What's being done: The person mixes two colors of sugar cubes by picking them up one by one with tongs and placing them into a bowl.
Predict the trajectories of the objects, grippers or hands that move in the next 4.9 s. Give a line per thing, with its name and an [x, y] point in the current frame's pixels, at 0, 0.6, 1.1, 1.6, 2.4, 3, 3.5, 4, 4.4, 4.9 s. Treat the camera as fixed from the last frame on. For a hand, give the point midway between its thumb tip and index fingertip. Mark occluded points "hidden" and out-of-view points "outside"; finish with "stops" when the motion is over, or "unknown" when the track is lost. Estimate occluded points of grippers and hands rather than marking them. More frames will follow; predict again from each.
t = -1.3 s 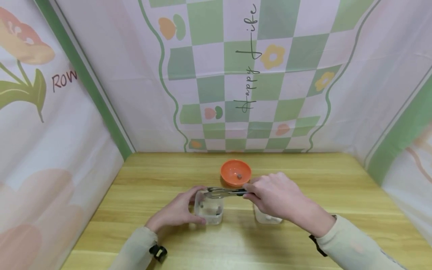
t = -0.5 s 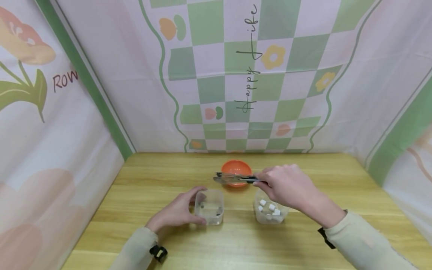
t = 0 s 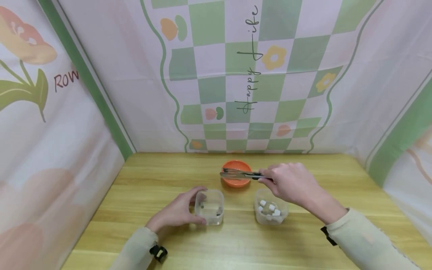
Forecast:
metal tongs with black grips: [246, 175] [249, 173] [251, 172] [253, 174] [253, 174] [253, 171] [251, 174] [250, 178] [249, 183] [247, 187]
brown sugar cube: [225, 170] [228, 168] [231, 167] [233, 170] [234, 182] stops
right hand: [269, 178] [274, 179] [274, 177] [276, 180] [275, 180] [272, 174] [271, 179] [271, 183] [271, 188] [267, 192]

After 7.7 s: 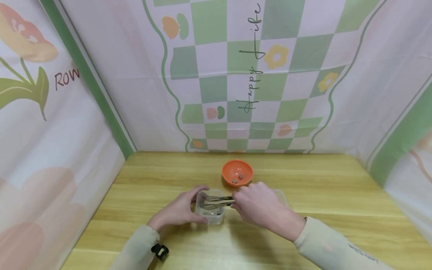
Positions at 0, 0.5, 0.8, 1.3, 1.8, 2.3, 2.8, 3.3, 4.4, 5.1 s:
metal tongs with black grips: [225, 200] [223, 200] [221, 200] [218, 199] [211, 200] [210, 202] [213, 198] [218, 195] [228, 195] [229, 195]
brown sugar cube: [203, 205] [203, 205] [203, 205] hidden hidden hidden [203, 205] [204, 202] [205, 197] [206, 195]
right hand: [247, 206] [245, 205] [244, 200] [239, 195] [229, 191] [224, 190] [230, 189] [239, 188] [252, 198] [254, 199]

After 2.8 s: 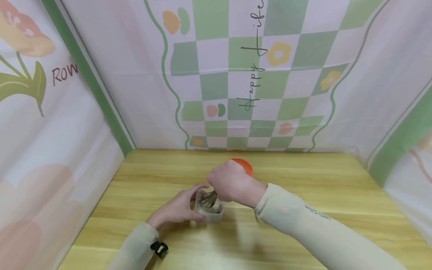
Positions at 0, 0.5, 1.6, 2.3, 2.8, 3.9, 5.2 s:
metal tongs with black grips: [213, 197] [218, 194] [228, 194] [230, 194] [233, 194] [247, 186] [257, 173]
brown sugar cube: [203, 203] [204, 200] [205, 196] [206, 194] [207, 192] [221, 180] [237, 170]
right hand: [230, 188] [240, 187] [252, 198] [255, 199] [258, 199] [270, 195] [279, 179]

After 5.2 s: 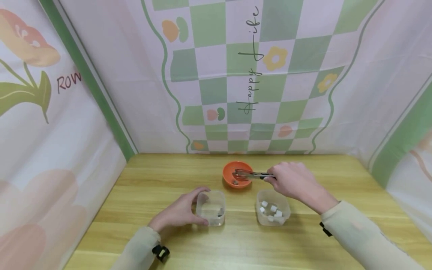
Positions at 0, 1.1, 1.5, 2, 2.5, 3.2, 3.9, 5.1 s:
metal tongs with black grips: [257, 175] [254, 180] [250, 190] [245, 196] [243, 201] [238, 196] [230, 198] [222, 204]
right hand: [278, 181] [276, 188] [273, 196] [268, 201] [269, 207] [263, 202] [255, 201] [242, 203]

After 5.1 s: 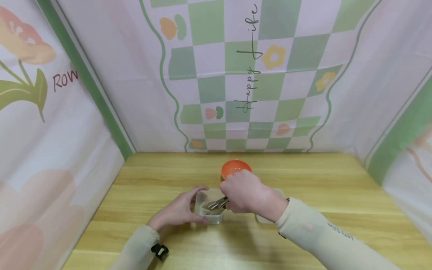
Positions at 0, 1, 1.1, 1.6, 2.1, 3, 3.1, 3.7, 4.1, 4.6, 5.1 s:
metal tongs with black grips: [221, 202] [221, 202] [223, 201] [226, 198] [229, 200] [232, 200] [233, 199] [237, 197] [240, 194] [248, 182] [253, 175]
brown sugar cube: hidden [202, 209] [202, 208] [203, 203] [205, 202] [208, 199] [208, 198] [213, 194] [215, 189] [224, 176] [232, 169]
right hand: [241, 201] [243, 203] [245, 203] [250, 202] [254, 204] [257, 205] [257, 204] [260, 203] [261, 198] [268, 188] [274, 181]

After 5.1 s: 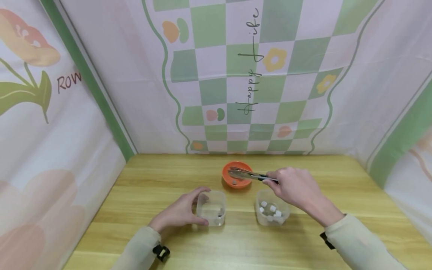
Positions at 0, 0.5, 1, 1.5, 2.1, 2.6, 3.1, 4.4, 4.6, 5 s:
metal tongs with black grips: [254, 176] [255, 176] [254, 175] [253, 173] [254, 180] [253, 186] [250, 187] [228, 201] [226, 202] [221, 206]
brown sugar cube: [233, 170] [235, 171] [234, 171] [237, 179] hidden hidden hidden hidden hidden hidden
right hand: [275, 182] [275, 182] [274, 182] [274, 182] [272, 182] [273, 191] [270, 194] [252, 203] [249, 202] [246, 200]

